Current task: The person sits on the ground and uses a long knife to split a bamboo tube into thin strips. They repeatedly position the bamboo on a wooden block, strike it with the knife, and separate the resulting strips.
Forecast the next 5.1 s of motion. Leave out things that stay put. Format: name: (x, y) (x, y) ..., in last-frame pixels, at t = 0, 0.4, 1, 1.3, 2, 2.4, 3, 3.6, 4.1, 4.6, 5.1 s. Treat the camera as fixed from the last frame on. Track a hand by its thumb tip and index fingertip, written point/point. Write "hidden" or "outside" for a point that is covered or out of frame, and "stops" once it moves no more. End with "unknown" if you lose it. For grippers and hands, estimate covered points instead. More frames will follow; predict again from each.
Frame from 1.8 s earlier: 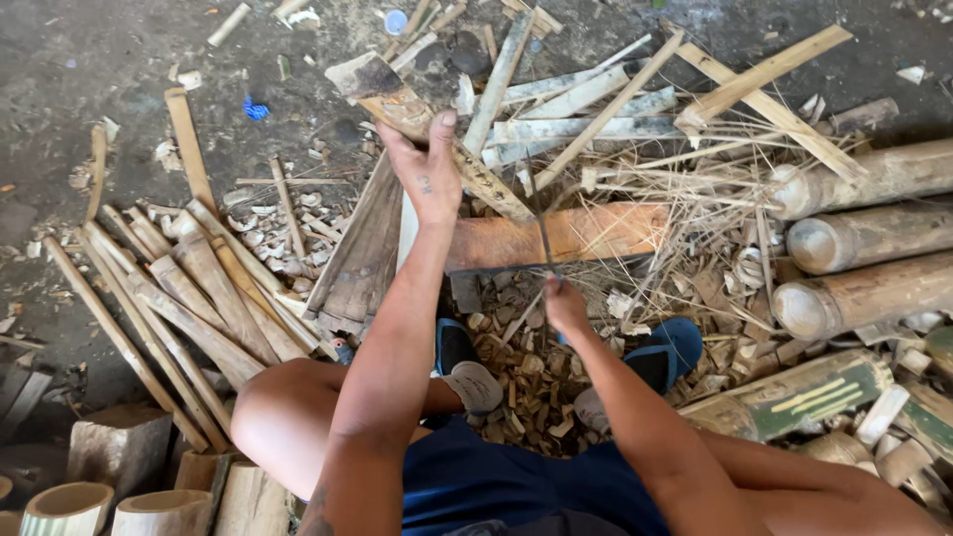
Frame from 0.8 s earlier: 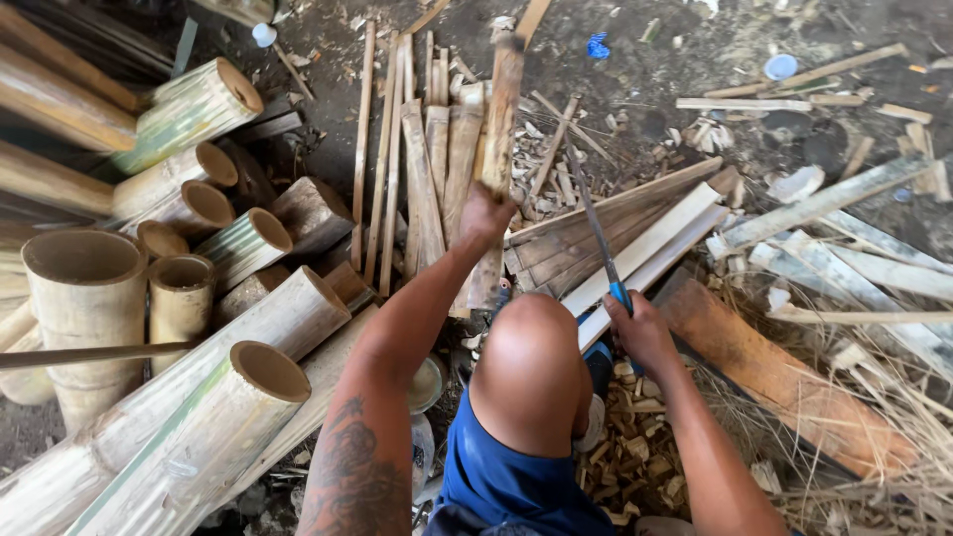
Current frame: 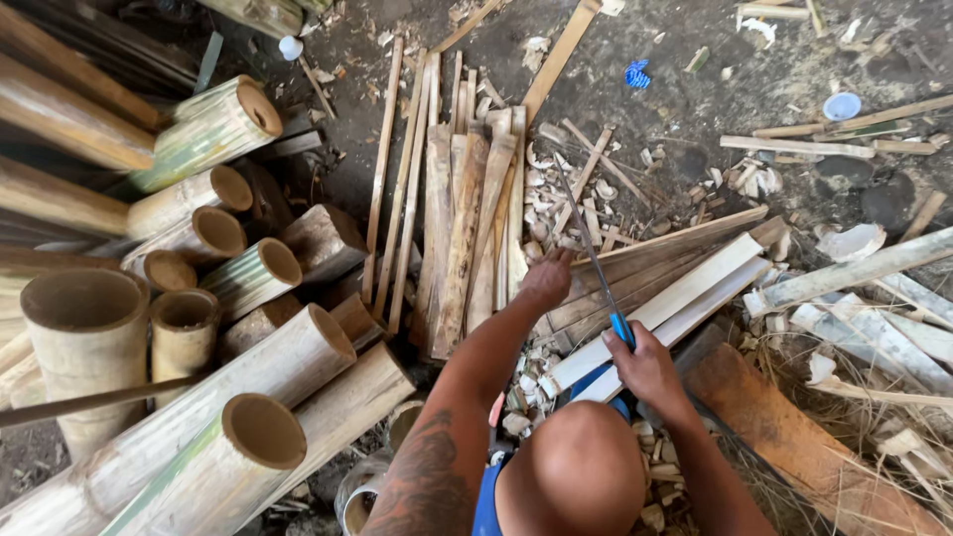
long knife with blue handle: (596, 265) (645, 265) outside outside outside outside outside outside outside outside (901, 445)
thick pale bamboo slat: (667, 241) (661, 209) (888, 175) outside outside outside outside outside outside outside outside
left hand: (558, 271)/(568, 250) (579, 270)/(560, 249) (919, 317)/(927, 262) outside outside outside outside outside outside outside outside
right hand: (607, 334)/(618, 345) (644, 329)/(650, 333) outside outside outside outside outside outside outside outside (887, 524)/(909, 511)

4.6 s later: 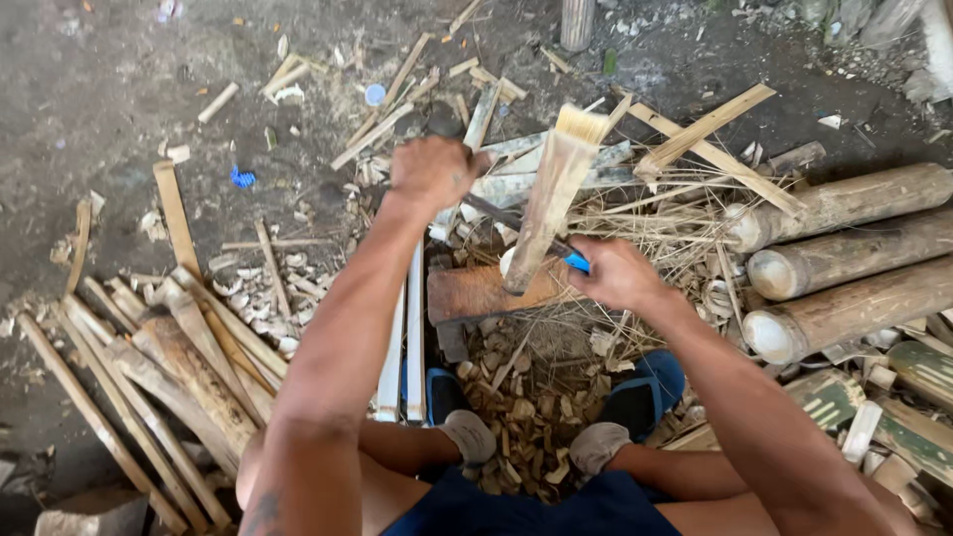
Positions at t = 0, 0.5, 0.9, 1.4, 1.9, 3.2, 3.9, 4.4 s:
long knife with blue handle: (503, 217) (513, 232) (515, 259) (539, 260) (544, 219) (521, 296) (532, 287) (536, 285)
thick pale bamboo slat: (549, 201) (580, 159) (516, 171) (538, 196) (530, 186) (576, 175) (604, 139) (641, 116)
left hand: (492, 147)/(450, 180) (504, 145)/(490, 100) (570, 97)/(553, 83) (578, 78)/(620, 55) (573, 80)/(613, 63) (566, 150)/(602, 139) (596, 130)/(629, 115) (610, 103)/(659, 88)
right hand: (574, 265)/(571, 248) (549, 276)/(552, 258) (512, 290)/(515, 289) (551, 283)/(553, 268) (558, 251)/(560, 241) (527, 317)/(533, 320) (535, 306)/(545, 302) (545, 293)/(555, 289)

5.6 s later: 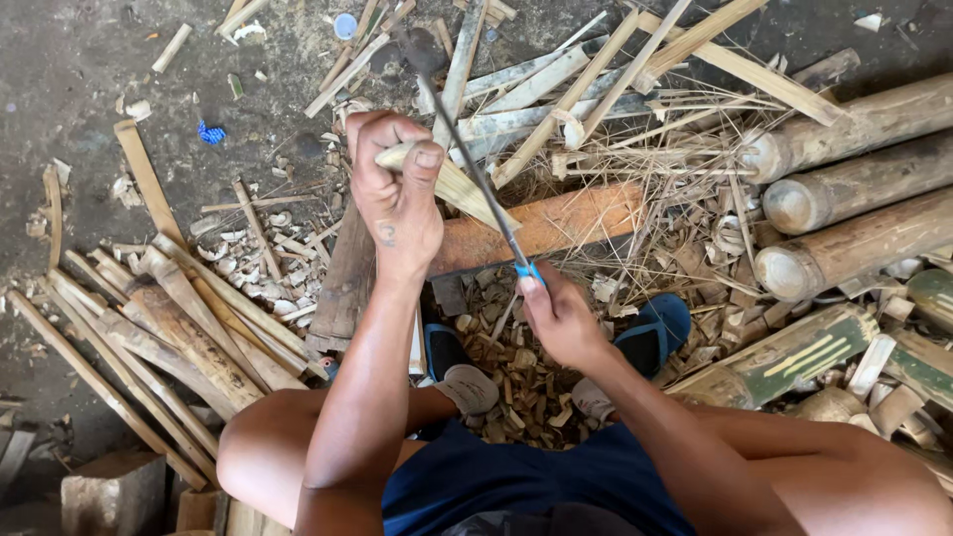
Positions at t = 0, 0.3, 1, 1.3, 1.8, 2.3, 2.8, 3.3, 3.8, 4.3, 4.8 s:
long knife with blue handle: (476, 179) (524, 232) (505, 217) (468, 166) (436, 143) (497, 227) (486, 222) (480, 222) (483, 220) (428, 172) (445, 178)
thick pale bamboo slat: (451, 182) (450, 174) (427, 177) (436, 167) (423, 173) (374, 196) (360, 176) (385, 162) (354, 176) (387, 187) (399, 183)
left hand: (433, 143)/(419, 140) (425, 120)/(419, 122) (382, 143)/(382, 102) (438, 132)/(423, 114) (406, 120)/(387, 113) (312, 131)/(303, 131) (395, 189)/(383, 175) (397, 191)/(391, 187) (355, 155)/(359, 146) (357, 127)/(367, 138) (386, 135)/(395, 143)
right hand: (539, 286)/(532, 300) (547, 281)/(543, 299) (537, 273)/(532, 297) (518, 284)/(510, 299) (498, 269)/(492, 283) (511, 277)/(519, 301) (507, 268)/(512, 291) (498, 261)/(506, 281) (502, 260)/(509, 274) (485, 267)/(484, 276) (513, 291)/(505, 305)

